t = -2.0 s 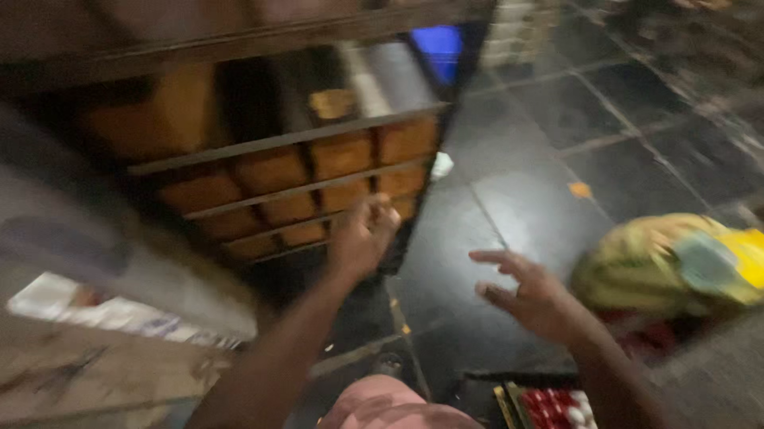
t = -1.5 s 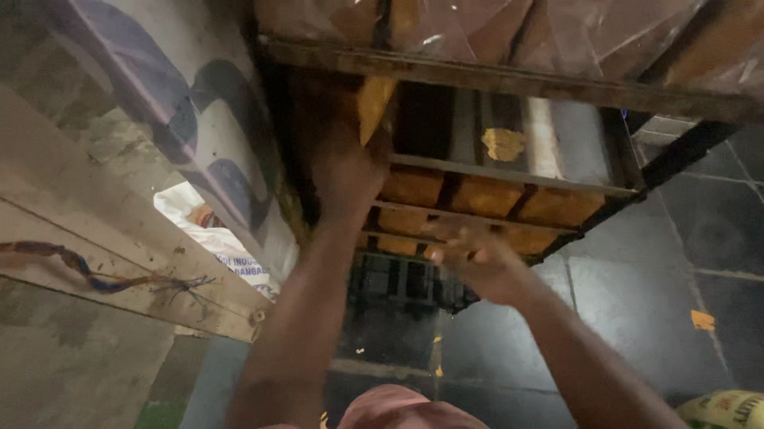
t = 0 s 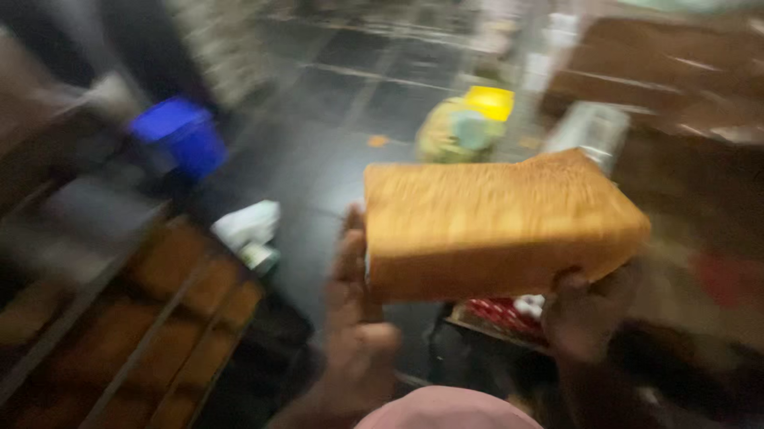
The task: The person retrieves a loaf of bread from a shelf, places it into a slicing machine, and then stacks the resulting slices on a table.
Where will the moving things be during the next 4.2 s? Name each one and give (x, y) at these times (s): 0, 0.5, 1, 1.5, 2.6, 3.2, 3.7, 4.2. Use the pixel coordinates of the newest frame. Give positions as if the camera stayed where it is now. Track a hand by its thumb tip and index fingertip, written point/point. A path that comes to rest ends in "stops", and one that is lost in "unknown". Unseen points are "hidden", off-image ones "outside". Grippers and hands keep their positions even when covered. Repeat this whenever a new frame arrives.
golden bread loaf: (499, 229) outside hidden outside outside outside outside outside
left hand: (396, 318)/(349, 230) outside unknown

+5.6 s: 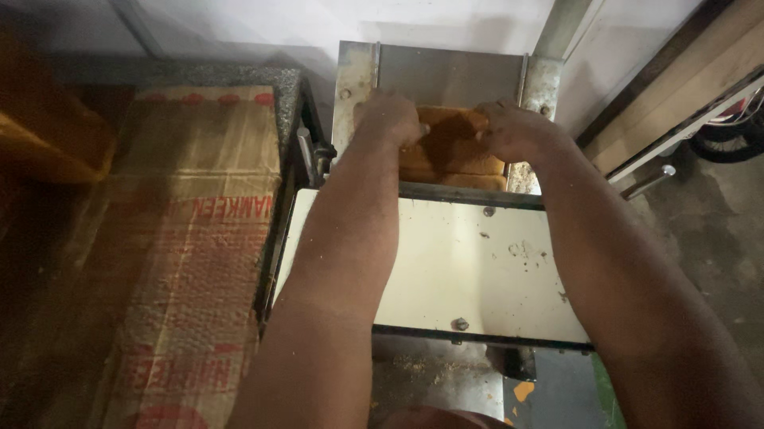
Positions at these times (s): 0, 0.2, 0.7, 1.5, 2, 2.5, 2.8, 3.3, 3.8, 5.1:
golden bread loaf: (454, 181) (454, 181) (454, 181) (437, 336) (434, 339) (440, 338) (440, 344) (443, 341) stops
left hand: (431, 132)/(405, 113) (430, 122)/(405, 93) (471, 225)/(452, 228) (397, 317)/(388, 302) (397, 311)/(394, 298) (406, 322)/(400, 307) (412, 333)/(401, 311) (408, 324)/(392, 296) (404, 319)/(394, 299) (401, 301)/(401, 299)
right hand: (476, 135)/(479, 106) (472, 145)/(480, 98) outside (472, 337)/(485, 325) (462, 338)/(473, 322) (463, 337)/(479, 314) (463, 344)/(475, 316) (466, 343)/(478, 317) (461, 353)/(482, 325) (461, 358)/(469, 326)

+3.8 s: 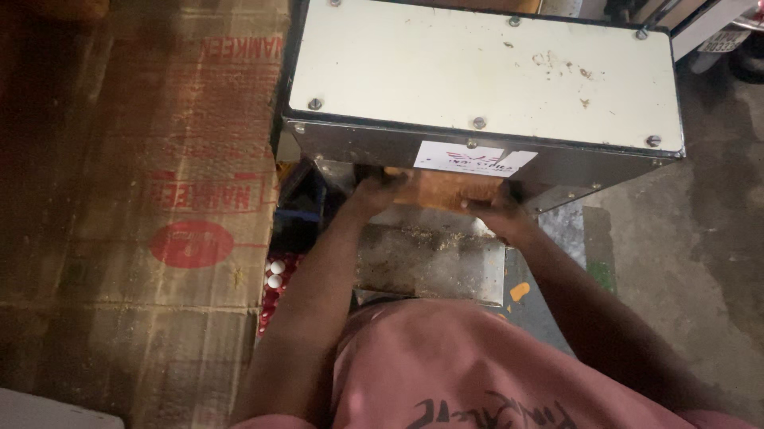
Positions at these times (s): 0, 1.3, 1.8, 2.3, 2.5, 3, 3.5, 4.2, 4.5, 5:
golden bread loaf: (444, 189) (443, 190) (439, 194) (439, 198) (438, 208) (402, 247) (161, 169) (82, 73) outside outside
left hand: (407, 176)/(399, 163) (404, 168)/(405, 171) (413, 179)/(400, 172) (412, 191)/(400, 184) (416, 200)/(404, 193) (317, 256)/(326, 244) (110, 257)/(141, 225) (167, 171)/(125, 155) (196, 97)/(128, 71) (189, 28)/(137, 12)
right hand: (461, 203)/(483, 184) (461, 208)/(471, 188) (459, 215)/(469, 192) (460, 222)/(463, 201) (463, 231)/(462, 207) (475, 298)/(477, 241) (201, 243)/(98, 191) (136, 132)/outside (181, 107)/(139, 19) (183, 30)/outside

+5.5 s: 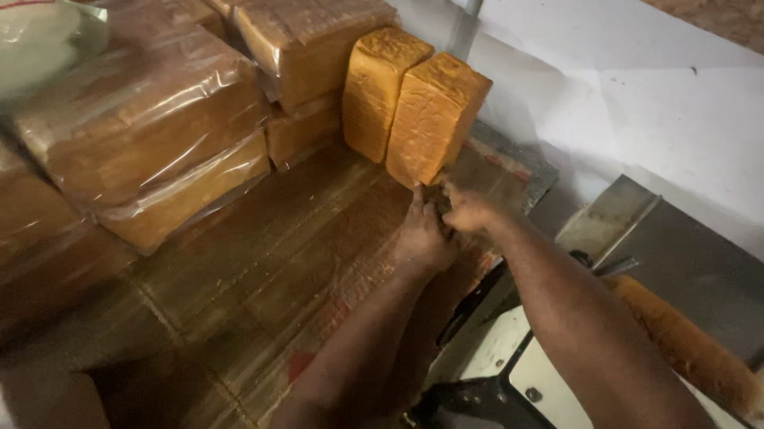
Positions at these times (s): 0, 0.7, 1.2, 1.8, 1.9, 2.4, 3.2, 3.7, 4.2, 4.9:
golden bread loaf: (683, 343) (683, 343) (713, 354) (695, 346) (697, 345) (696, 351) (698, 355) (694, 355) (693, 356) (688, 358)
golden bread loaf: (437, 122) (451, 133) stops
left hand: (455, 233)/(433, 199) (486, 241)/(478, 236) outside (685, 336)/(675, 325) (687, 337)/(677, 326) (681, 333)/(671, 325) (680, 331)/(670, 324) (678, 330)/(668, 323) (673, 328)/(665, 324) (663, 326)/(657, 319)
right hand: (443, 218)/(445, 187) outside outside outside outside/(754, 369) outside/(759, 366) outside/(753, 371) (760, 412)/(751, 380) (761, 412)/(747, 386) (757, 397)/(751, 395)

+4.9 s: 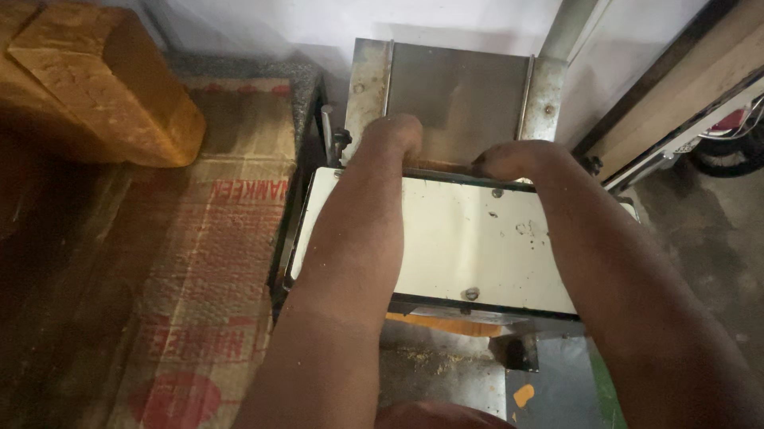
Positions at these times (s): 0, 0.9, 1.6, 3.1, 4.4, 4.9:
golden bread loaf: (442, 168) (442, 324) (442, 326) (459, 376) (443, 331) (442, 335)
left hand: (408, 156)/(405, 153) (411, 154)/(406, 152) (414, 154)/(407, 153) (409, 370)/(401, 368) (400, 305)/(393, 289) (407, 307)/(402, 290)
right hand: (471, 170)/(479, 169) (473, 171)/(485, 178) (474, 178)/(481, 180) (504, 371)/(501, 368) (463, 332)/(467, 316) (462, 335)/(468, 318)

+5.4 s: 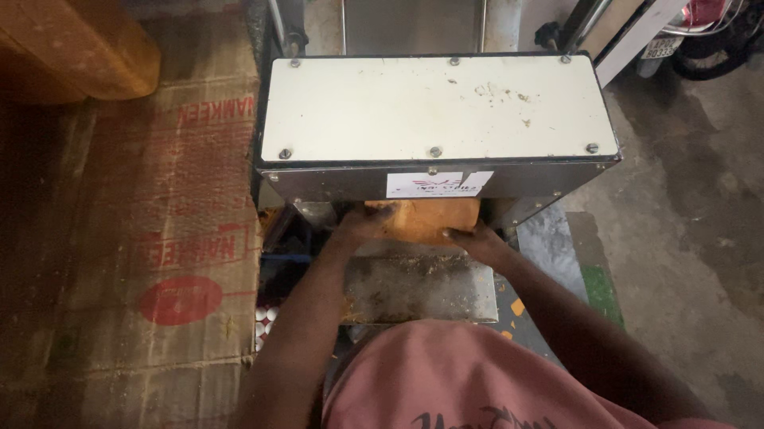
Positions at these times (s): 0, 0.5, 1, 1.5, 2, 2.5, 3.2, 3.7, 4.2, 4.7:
golden bread loaf: (423, 220) (424, 221) (423, 226) (424, 243) (351, 329) (48, 303) (76, 111) (121, 4) outside outside
left hand: (393, 208)/(382, 202) (393, 212)/(390, 207) (398, 215)/(387, 216) (395, 237)/(387, 240) (267, 313)/(277, 285) (88, 366)/(103, 344) (177, 198)/(102, 190) (205, 101)/(174, 86) (208, 94)/(190, 73) (211, 78)/(195, 77)
right hand: (446, 234)/(451, 224) (449, 235)/(449, 228) (448, 240)/(452, 236) (452, 257)/(448, 239) (432, 335)/(430, 303) (111, 292)/(2, 273) (145, 141)/(66, 9) (184, 89)/(175, 18) (199, 96)/(197, 63) (207, 73)/(233, 67)

